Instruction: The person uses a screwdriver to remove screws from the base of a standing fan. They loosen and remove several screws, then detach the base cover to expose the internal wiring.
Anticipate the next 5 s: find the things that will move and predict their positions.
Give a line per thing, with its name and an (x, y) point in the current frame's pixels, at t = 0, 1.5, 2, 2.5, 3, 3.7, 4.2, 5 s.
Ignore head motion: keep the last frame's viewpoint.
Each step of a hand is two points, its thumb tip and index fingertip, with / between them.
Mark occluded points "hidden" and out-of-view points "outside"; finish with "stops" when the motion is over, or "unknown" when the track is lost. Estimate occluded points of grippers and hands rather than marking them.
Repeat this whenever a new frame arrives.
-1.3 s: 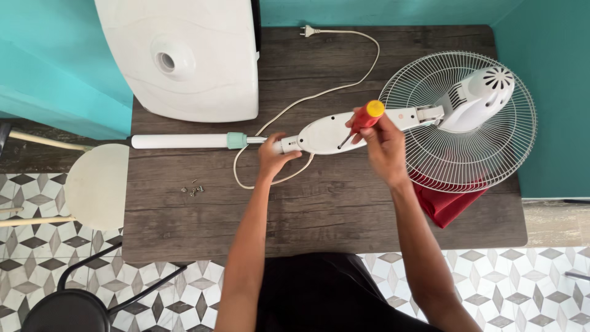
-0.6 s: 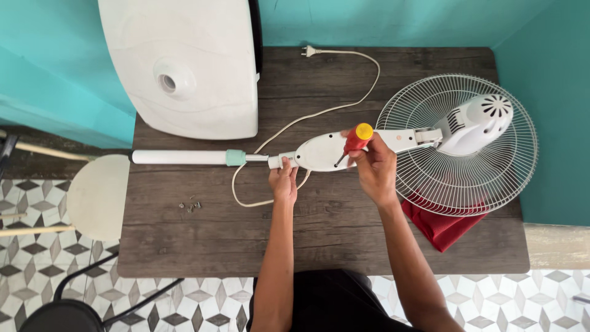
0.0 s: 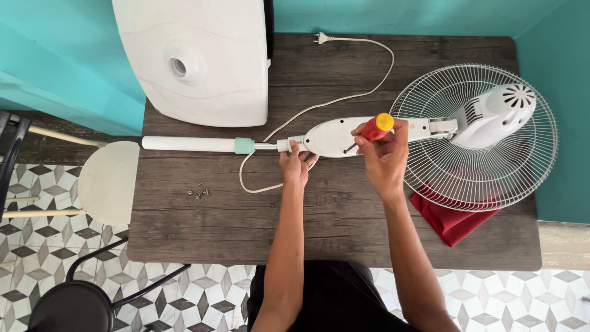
red screwdriver with yellow cap: (372, 131) (358, 146) (363, 151) (366, 152) (370, 150) (377, 155) (376, 154) (372, 163)
left hand: (293, 142)/(293, 140) (352, 154)/(355, 145) (358, 160)/(356, 153) (363, 160)/(361, 151) (365, 161)/(362, 150) (364, 161)/(358, 155) (367, 162)/(366, 153) (312, 152)/(298, 133)
right hand: (358, 134)/(377, 124) (356, 158)/(354, 139) (360, 162)/(363, 135) (354, 168)/(379, 138) (367, 151)/(380, 134) (357, 160)/(370, 141) (371, 157)/(376, 145) (375, 168)/(380, 149)

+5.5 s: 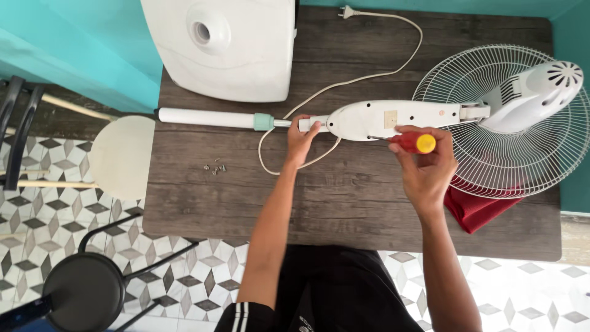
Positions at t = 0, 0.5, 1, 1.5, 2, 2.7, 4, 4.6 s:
left hand: (319, 124)/(311, 115) (315, 121)/(304, 116) (313, 123)/(303, 118) (318, 130)/(299, 118) (317, 130)/(298, 119) (318, 128)/(301, 119) (318, 127)/(301, 117) (354, 136)/(362, 119)
right hand: (393, 143)/(416, 129) (401, 141)/(424, 119) (403, 139)/(418, 124) (384, 137)/(417, 122) (391, 144)/(402, 122) (396, 150)/(413, 126) (410, 147)/(407, 134) (397, 158)/(411, 142)

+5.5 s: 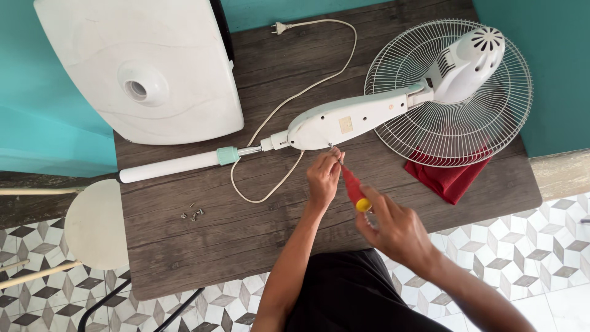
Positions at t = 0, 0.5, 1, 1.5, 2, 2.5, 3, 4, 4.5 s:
red screwdriver with yellow cap: (351, 184) (354, 188) (354, 190) (354, 183) (360, 178) (361, 166) (352, 164) (338, 157) (348, 157)
left hand: (343, 156)/(340, 158) (347, 174)/(352, 164) (349, 169)/(348, 163) (303, 135)/(286, 105) (296, 127)/(286, 105) (295, 113)/(290, 106) (295, 114)/(290, 111) (296, 120)/(290, 112) (296, 122)/(290, 113)
right hand: (360, 209)/(366, 189) (360, 224)/(357, 204) (364, 211)/(355, 184) (350, 200)/(359, 186) (351, 197)/(367, 186) (360, 180)/(369, 169) (347, 174)/(358, 161) (323, 167)/(343, 144) (331, 179)/(354, 146)

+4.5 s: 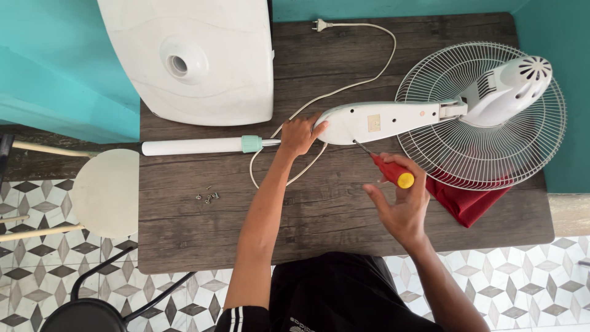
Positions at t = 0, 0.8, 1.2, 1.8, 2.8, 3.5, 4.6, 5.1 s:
red screwdriver with yellow cap: (387, 168) (383, 159) (391, 163) (461, 163) (477, 183) (448, 194) (405, 189) (452, 174)
white fan head with grille, housing and cord: (427, 114) (428, 113) (428, 113) (429, 115) (436, 116) (440, 116) stops
right hand: (365, 186)/(396, 158) (372, 166)/(397, 149) (390, 169)/(400, 152) (462, 167)/(486, 156) (477, 189)/(502, 183) (442, 207)/(458, 206) (398, 212)/(397, 206) (453, 182)/(462, 173)

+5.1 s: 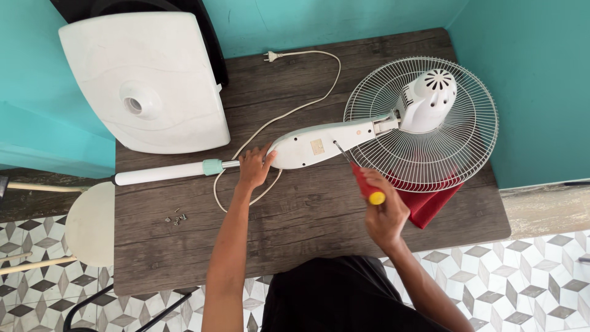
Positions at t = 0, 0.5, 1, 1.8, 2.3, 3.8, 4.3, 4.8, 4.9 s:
red screwdriver with yellow cap: (362, 180) (344, 187) (330, 187) (322, 153) (339, 140) (325, 132) (329, 145) (322, 138) (322, 136)
white fan head with grille, housing and cord: (364, 131) (362, 127) (362, 127) (362, 119) stops
left hand: (274, 154)/(270, 145) (284, 153)/(277, 135) (341, 209)/(337, 198) (323, 171)/(323, 153) (335, 148)/(341, 135) (341, 147)/(331, 127) (314, 163)/(326, 148) (333, 144)/(310, 138) (332, 135)/(311, 128)
right hand: (367, 187)/(368, 178) (351, 204)/(342, 198) (337, 198)/(334, 181) (347, 113)/(353, 114) (344, 114)/(353, 118) (343, 114)/(354, 120) (342, 115)/(356, 121) (342, 112)/(350, 121) (342, 112)/(350, 121)

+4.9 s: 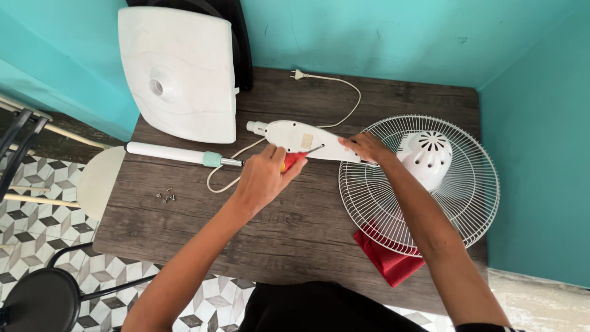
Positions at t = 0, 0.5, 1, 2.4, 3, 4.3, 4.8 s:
red screwdriver with yellow cap: (293, 160) (304, 150) (302, 149) (296, 162) (296, 160) (303, 169) (299, 176)
left hand: (302, 161)/(286, 149) (300, 166)/(309, 153) (302, 162)/(306, 153) (304, 172)/(289, 158) (288, 173)/(289, 162) (294, 188)/(299, 185) (308, 196)/(300, 177)

